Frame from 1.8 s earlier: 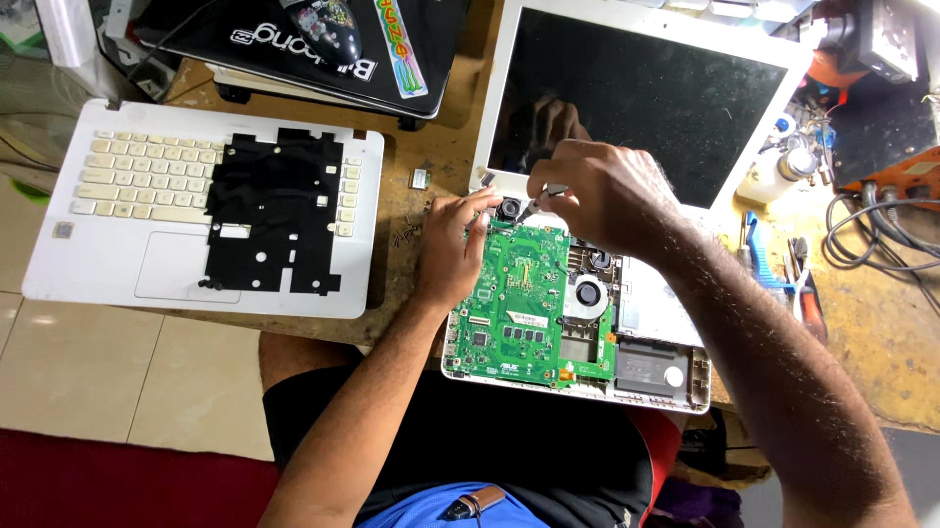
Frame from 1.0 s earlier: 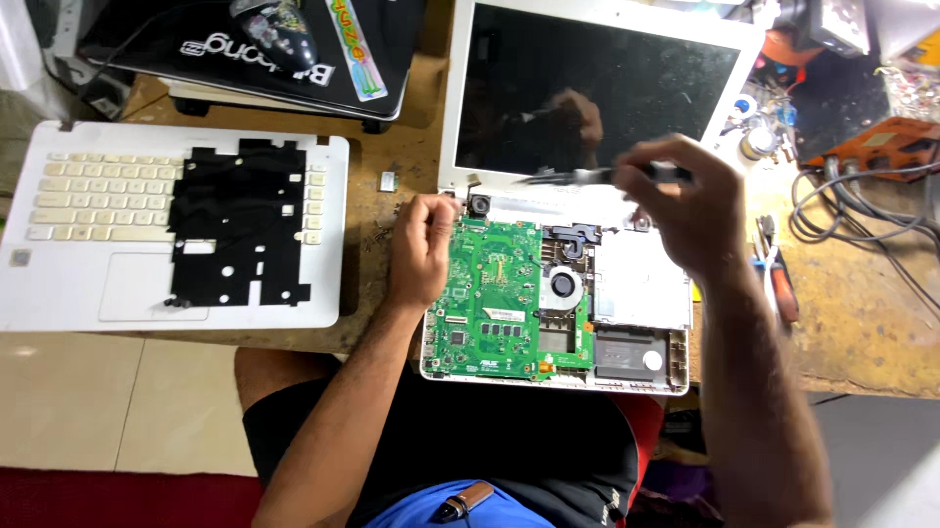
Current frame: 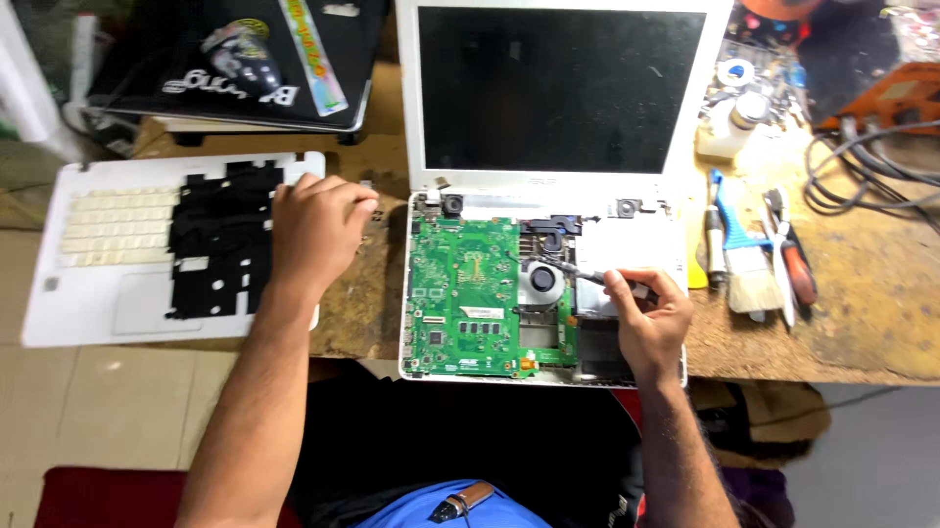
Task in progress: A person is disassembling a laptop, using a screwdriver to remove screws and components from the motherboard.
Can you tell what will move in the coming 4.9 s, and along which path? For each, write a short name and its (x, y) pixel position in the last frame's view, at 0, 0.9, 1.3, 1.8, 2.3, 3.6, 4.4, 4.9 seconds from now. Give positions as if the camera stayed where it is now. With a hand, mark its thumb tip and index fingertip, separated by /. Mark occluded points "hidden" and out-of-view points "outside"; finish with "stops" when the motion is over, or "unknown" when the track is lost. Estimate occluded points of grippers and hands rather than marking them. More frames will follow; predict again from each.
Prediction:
black and silver screwdriver: (602, 280) (599, 280) (598, 282) (592, 280) (592, 278) (598, 270) (475, 213) (428, 208)
left hand: (374, 200)/(369, 197) (387, 206)/(383, 206) (395, 205)/(393, 202) (431, 251)/(429, 250) (428, 246)/(427, 248) (418, 243)/(420, 244) (401, 246)/(410, 215) (404, 250)/(418, 217)
right hand: (606, 271)/(611, 271) (603, 274)/(610, 275) (603, 275)/(609, 278) (603, 277)/(608, 281) (605, 272)/(607, 274) (612, 267)/(623, 264) (474, 209)/(486, 186) (425, 213)/(428, 192)

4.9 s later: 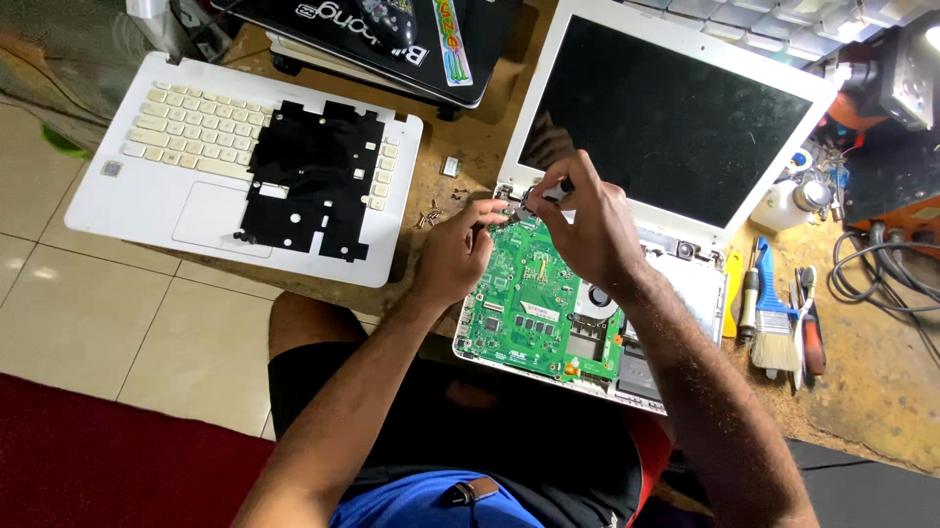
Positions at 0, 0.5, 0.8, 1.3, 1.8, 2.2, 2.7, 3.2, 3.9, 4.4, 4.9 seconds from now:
black and silver screwdriver: (538, 201) (526, 209) (520, 210) (519, 200) (513, 200) (516, 198) (519, 197) (525, 200) (551, 187) stops
left hand: (485, 234)/(509, 206) (483, 230)/(504, 206) (485, 230)/(504, 206) (480, 228)/(497, 205) (478, 226)/(495, 201) (477, 225)/(494, 200) (476, 222)/(493, 203) (476, 223)/(496, 209) (489, 214)/(490, 222) (471, 207)/(475, 229) (474, 208)/(480, 222)
right hand: (531, 205)/(545, 186) (524, 218)/(519, 211) (518, 203)/(535, 205) (513, 203)/(507, 192) (515, 210)/(512, 188) (517, 217)/(510, 187) (519, 211)/(523, 193) (521, 210)/(517, 199) (552, 187)/(552, 186) stops

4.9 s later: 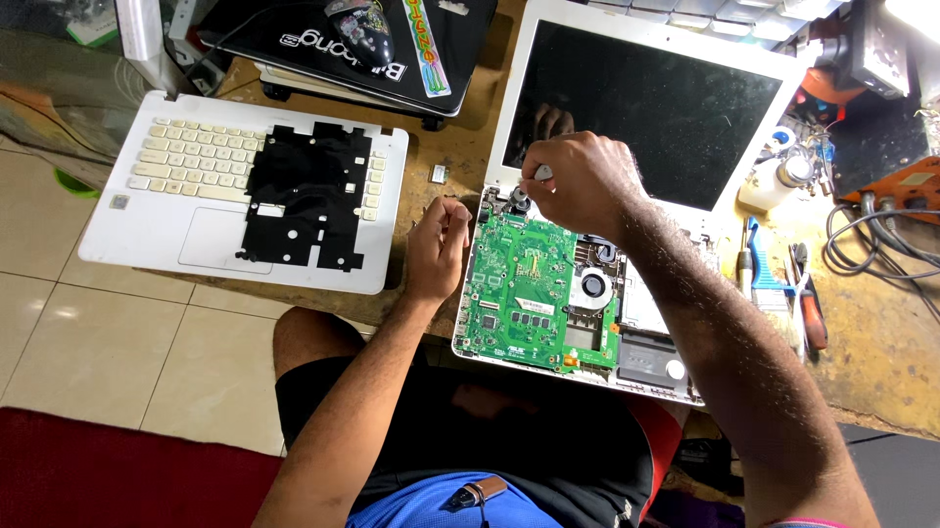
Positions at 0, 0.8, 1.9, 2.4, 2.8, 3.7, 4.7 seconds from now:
left hand: (461, 209)/(468, 223) (449, 182)/(448, 192) (448, 176)/(462, 172) (487, 213)/(489, 202) (497, 218)/(496, 209) (424, 195)/(424, 202) (482, 209)/(492, 201)
right hand: (529, 185)/(533, 185) (517, 177)/(522, 180) (526, 183)/(502, 169) (532, 183)/(510, 175) (520, 181)/(517, 176) (534, 177)/(532, 178) (529, 173)/(530, 178)

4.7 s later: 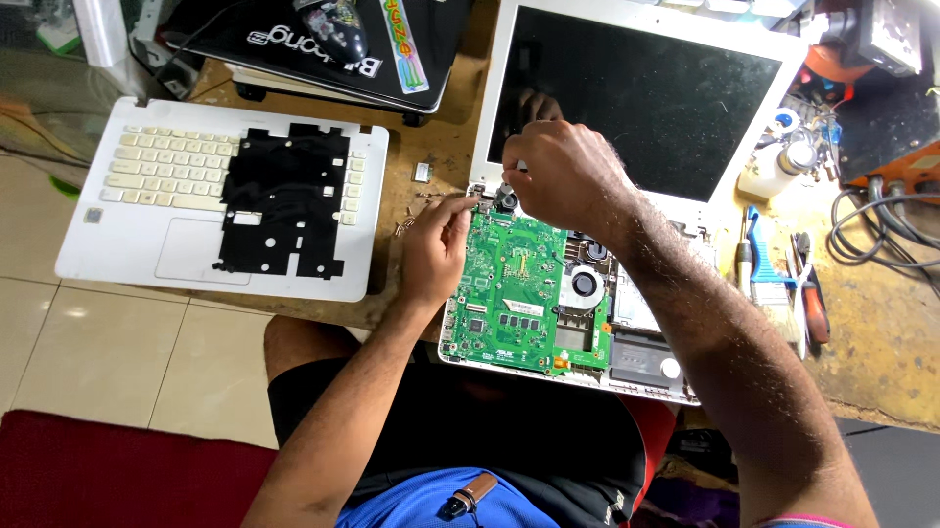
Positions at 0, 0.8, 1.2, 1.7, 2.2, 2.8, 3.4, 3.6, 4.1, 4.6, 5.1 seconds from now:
black and silver screwdriver: (511, 179) (497, 181) (500, 175) (500, 182) (507, 179) (512, 175) (596, 187) (637, 243) (642, 283) (653, 288) (676, 297)
left hand: (465, 209)/(476, 200) (456, 215)/(469, 206) (457, 214)/(470, 205) (456, 213)/(471, 209) (457, 213)/(472, 207) (472, 211)/(476, 199) (449, 188)/(452, 190) (416, 199)/(413, 213) (415, 196)/(414, 206) (484, 238)/(484, 242) (473, 255)/(479, 258)
right hand: (512, 171)/(514, 176) (516, 170)/(506, 169) (516, 142)/(506, 163) (509, 166)/(505, 173) (510, 170)/(508, 178) (513, 178)/(509, 173) (600, 196)/(607, 185) (629, 235)/(632, 230) (642, 274)/(642, 272) (655, 288)/(674, 277) (699, 296)/(700, 291)

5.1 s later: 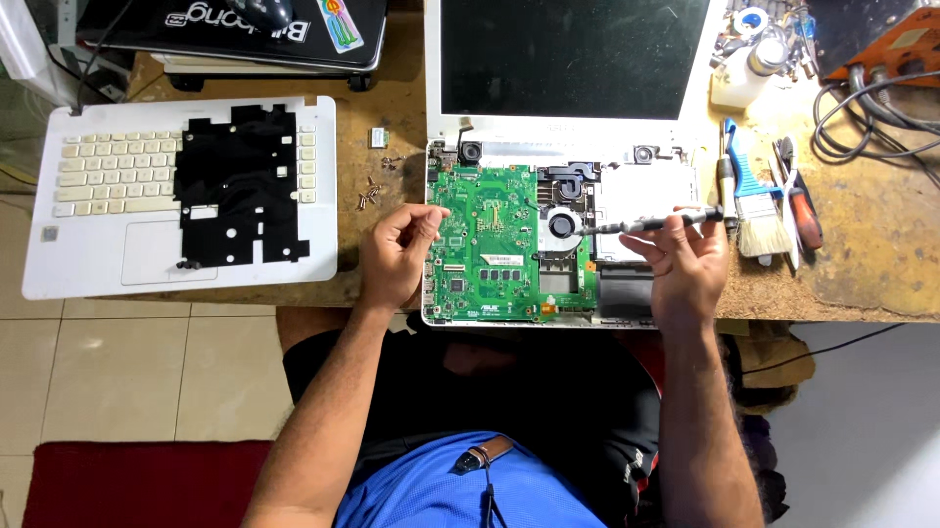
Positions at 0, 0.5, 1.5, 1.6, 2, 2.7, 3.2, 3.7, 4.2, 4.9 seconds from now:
black and silver screwdriver: (654, 223) (612, 304) (592, 310) (584, 313) (575, 318) (552, 313) (557, 317) (571, 319) (576, 317) (633, 240)
left hand: (438, 213)/(446, 215) (447, 215)/(454, 219) (525, 334)/(547, 341) (525, 326)/(547, 334) (520, 318)/(537, 326) (515, 320)/(545, 330) (530, 334)/(526, 352) (532, 330)/(532, 313) (540, 329)/(536, 315) (363, 128)/(355, 145)
right hand: (676, 218)/(678, 213) (596, 314)/(635, 281) (578, 315)/(607, 287) (575, 315)/(604, 287) (556, 312)/(573, 305) (563, 322)/(547, 311) (587, 323)/(551, 313) (577, 322)/(567, 314) (588, 328)/(589, 329) (653, 237)/(657, 234)

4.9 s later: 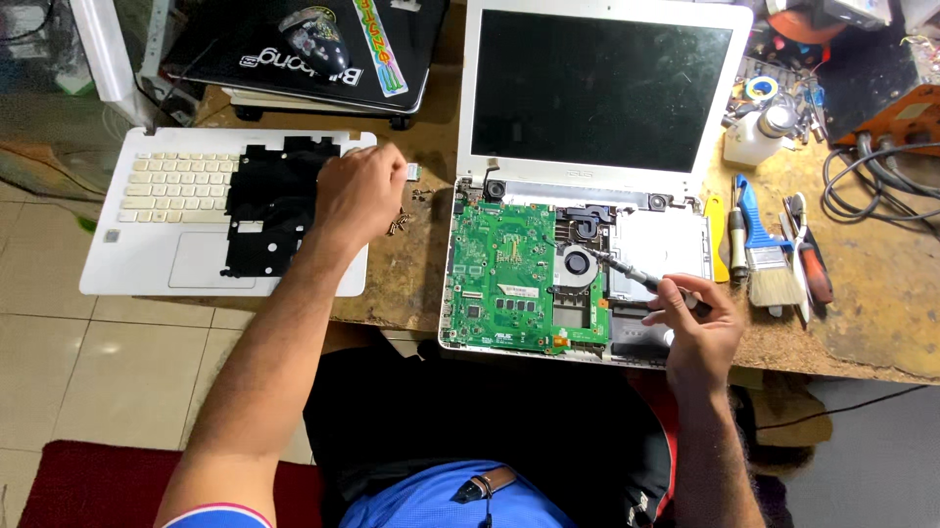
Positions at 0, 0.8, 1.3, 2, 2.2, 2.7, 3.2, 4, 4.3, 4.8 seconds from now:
black and silver screwdriver: (646, 280) (646, 256) (607, 268) (620, 273) (596, 286) (567, 289) (564, 293) (569, 310) (570, 312) (577, 315)
laptop cooling fan: (576, 264) (576, 264) (578, 262) (596, 265) (570, 272) (540, 272) (536, 275) (538, 289) (540, 292) (545, 293)
left hand: (401, 162)/(392, 176) (463, 223)/(477, 224) (468, 242)/(480, 247) (481, 242)/(489, 244) (523, 257)/(526, 245) (512, 246)/(522, 239) (495, 241)/(513, 235) (490, 248)/(494, 260) (492, 253)/(493, 267) (500, 266)/(498, 277)
right hand: (666, 278)/(670, 276) (649, 242)/(641, 227) (573, 291)/(594, 246) (591, 294)/(610, 248) (566, 309)/(585, 255) (533, 306)/(555, 253) (526, 308)/(551, 255) (532, 322)/(554, 271) (534, 328)/(555, 273) (541, 325)/(559, 271)

